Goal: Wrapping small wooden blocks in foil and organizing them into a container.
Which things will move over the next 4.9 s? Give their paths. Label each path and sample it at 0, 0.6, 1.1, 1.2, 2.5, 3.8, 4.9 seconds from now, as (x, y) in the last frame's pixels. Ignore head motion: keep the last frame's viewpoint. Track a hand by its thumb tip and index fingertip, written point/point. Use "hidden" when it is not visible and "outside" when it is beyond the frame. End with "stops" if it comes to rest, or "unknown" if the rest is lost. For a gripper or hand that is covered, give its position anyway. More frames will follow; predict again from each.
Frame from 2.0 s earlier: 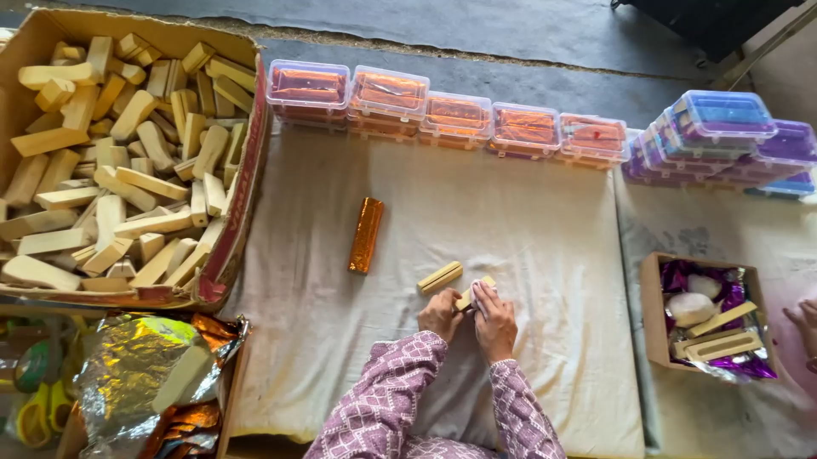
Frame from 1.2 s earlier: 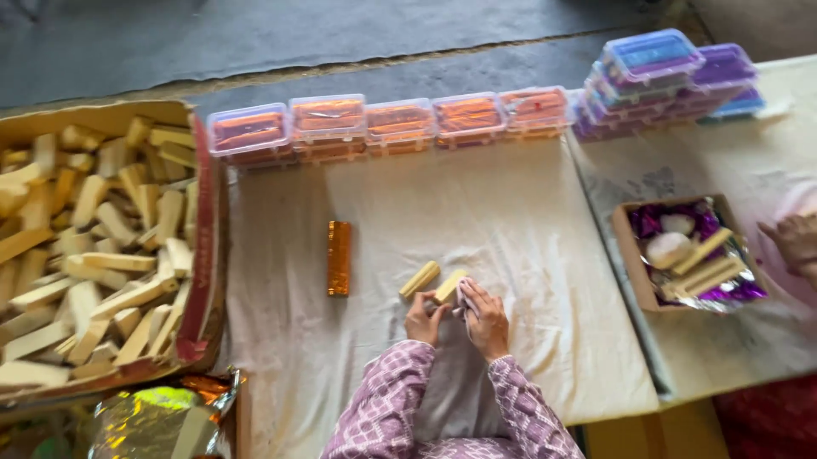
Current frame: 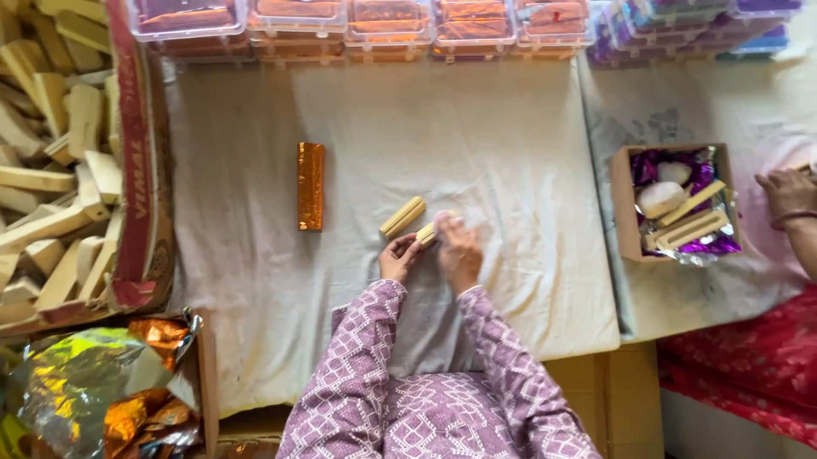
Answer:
small pinkish-white cloth wad: (444, 222) (429, 239) (426, 247) (441, 238) (435, 240) (440, 224) (443, 222)
right hand: (446, 237)/(437, 215) (437, 256)/(429, 234) (435, 261)/(421, 243) (445, 253)/(434, 233) (442, 261)/(429, 234) (449, 242)/(440, 216) (442, 245)/(439, 218)

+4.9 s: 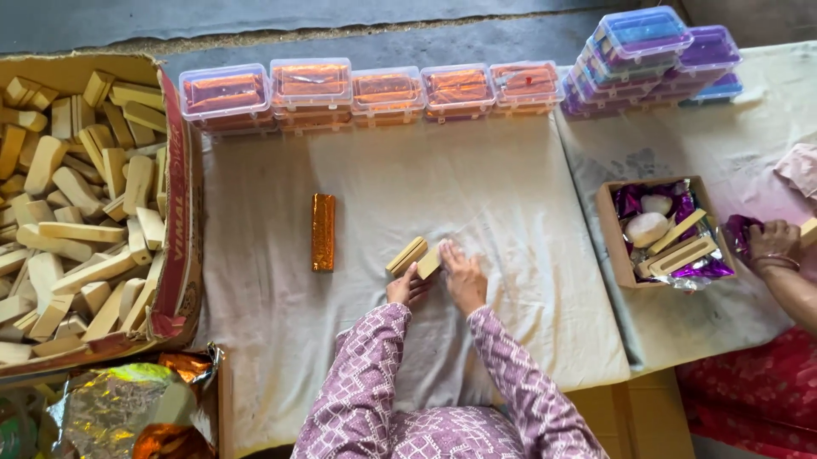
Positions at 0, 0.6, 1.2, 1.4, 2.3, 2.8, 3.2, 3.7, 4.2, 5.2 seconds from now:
small wooden block: (431, 260) (441, 267) (441, 269) (447, 266) (443, 261) (441, 259) (437, 264) (386, 229) stops
small wooden block: (406, 255) (406, 255) (406, 255) (406, 255) (406, 255) (406, 255) (406, 255) (406, 255) (402, 255) (425, 262)
small pinkish-white cloth wad: (446, 249) (449, 261) (449, 260) (427, 275) (428, 273) (434, 265) (453, 258) (452, 261) (451, 257) (439, 247)
left hand: (414, 263)/(422, 273) (429, 281)/(419, 270) (430, 284)/(417, 266) (428, 284)/(416, 267) (418, 269)/(421, 271) (419, 268)/(421, 274) (424, 276)/(425, 280) (375, 251)/(376, 256) (393, 274)/(376, 255) (409, 271)/(410, 265)
right hand: (446, 271)/(442, 246) (453, 273)/(443, 254) (447, 268)/(441, 255) (432, 281)/(425, 268) (435, 288)/(426, 264) (436, 283)/(431, 257) (453, 267)/(452, 243) (451, 269)/(453, 246) (448, 267)/(453, 245) (436, 266)/(436, 243)

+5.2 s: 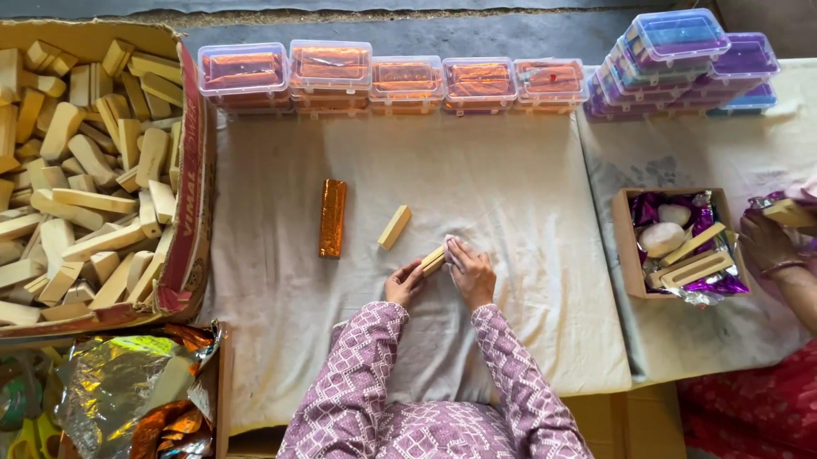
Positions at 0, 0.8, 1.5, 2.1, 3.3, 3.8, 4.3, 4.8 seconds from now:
small pinkish-white cloth wad: (451, 246) (425, 270) (442, 256) (440, 254) (453, 244) (448, 250) (436, 268) (438, 263)
left hand: (418, 268)/(420, 262) (417, 267)/(419, 260) (416, 265)/(420, 261) (418, 266)/(420, 261) (424, 269)/(421, 260) (425, 270)/(424, 261) (433, 277)/(412, 257) (433, 277)/(412, 258)
right hand: (447, 264)/(448, 241) (428, 291)/(427, 265) (439, 278)/(440, 252) (440, 278)/(439, 250) (449, 263)/(451, 237) (447, 270)/(447, 244) (440, 286)/(430, 264) (444, 284)/(436, 260)

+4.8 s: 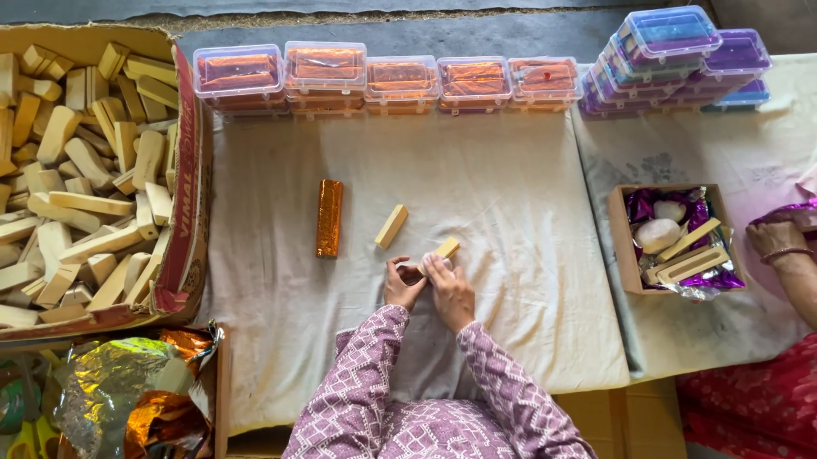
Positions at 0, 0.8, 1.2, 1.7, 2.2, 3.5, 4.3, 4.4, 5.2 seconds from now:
small pinkish-white cloth wad: (431, 263) (449, 248) (432, 268) (428, 270) (429, 268) (457, 253) (439, 253) (423, 261) (441, 241)
left hand: (427, 277)/(406, 259) (429, 280)/(408, 261) (428, 282)/(410, 264) (426, 280)/(411, 264) (425, 279)/(413, 264) (415, 261)/(417, 254) (421, 274)/(412, 256) stops
right hand: (438, 283)/(430, 260) (451, 268)/(441, 246) (439, 283)/(426, 264) (435, 282)/(418, 268) (438, 281)/(422, 266) (456, 265)/(459, 241) (434, 270)/(434, 245) (423, 285)/(417, 259) (438, 261)/(433, 238)

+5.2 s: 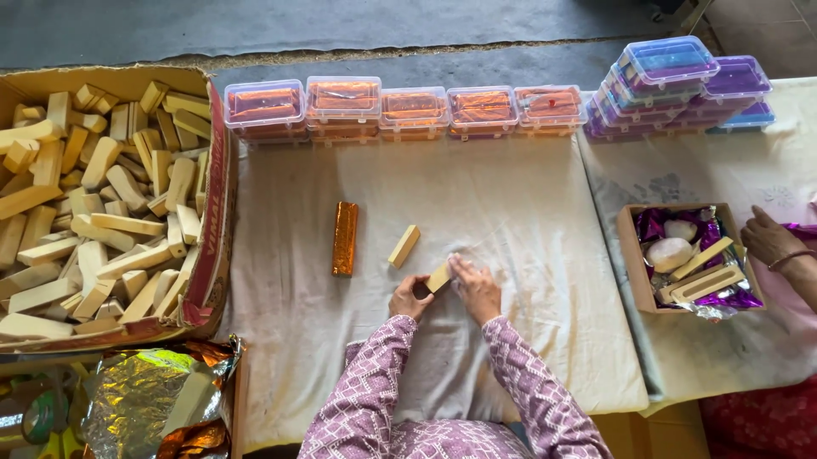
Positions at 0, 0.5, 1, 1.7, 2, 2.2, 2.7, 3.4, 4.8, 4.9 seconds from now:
small pinkish-white cloth wad: (456, 263) (450, 271) (441, 281) (458, 262) (437, 286) (456, 265) (459, 261) (458, 265) (452, 274) (452, 271)
right hand: (453, 282)/(448, 260) (449, 289)/(443, 268) (445, 296)/(440, 275) (458, 284)/(455, 258) (445, 302)/(434, 281) (455, 288)/(452, 261) (456, 286)/(453, 258) (454, 291)/(454, 261) (447, 283)/(443, 268) (447, 281)/(443, 266)

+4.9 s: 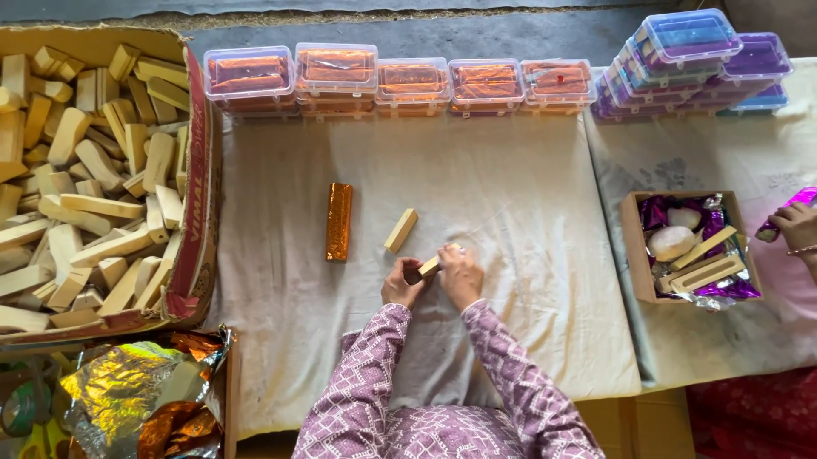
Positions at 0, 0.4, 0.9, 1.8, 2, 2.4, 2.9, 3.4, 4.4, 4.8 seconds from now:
small pinkish-white cloth wad: (447, 255) (447, 257) (429, 269) (443, 259) (426, 272) (447, 259) (449, 266) (446, 263) (438, 266) (449, 262)
right hand: (442, 265)/(438, 250) (445, 266)/(441, 249) (433, 277)/(427, 262) (441, 268)/(434, 254) (425, 280)/(422, 266) (445, 268)/(441, 255) (451, 274)/(446, 256) (443, 280)/(440, 253) (440, 285)/(435, 259) (446, 282)/(448, 253)

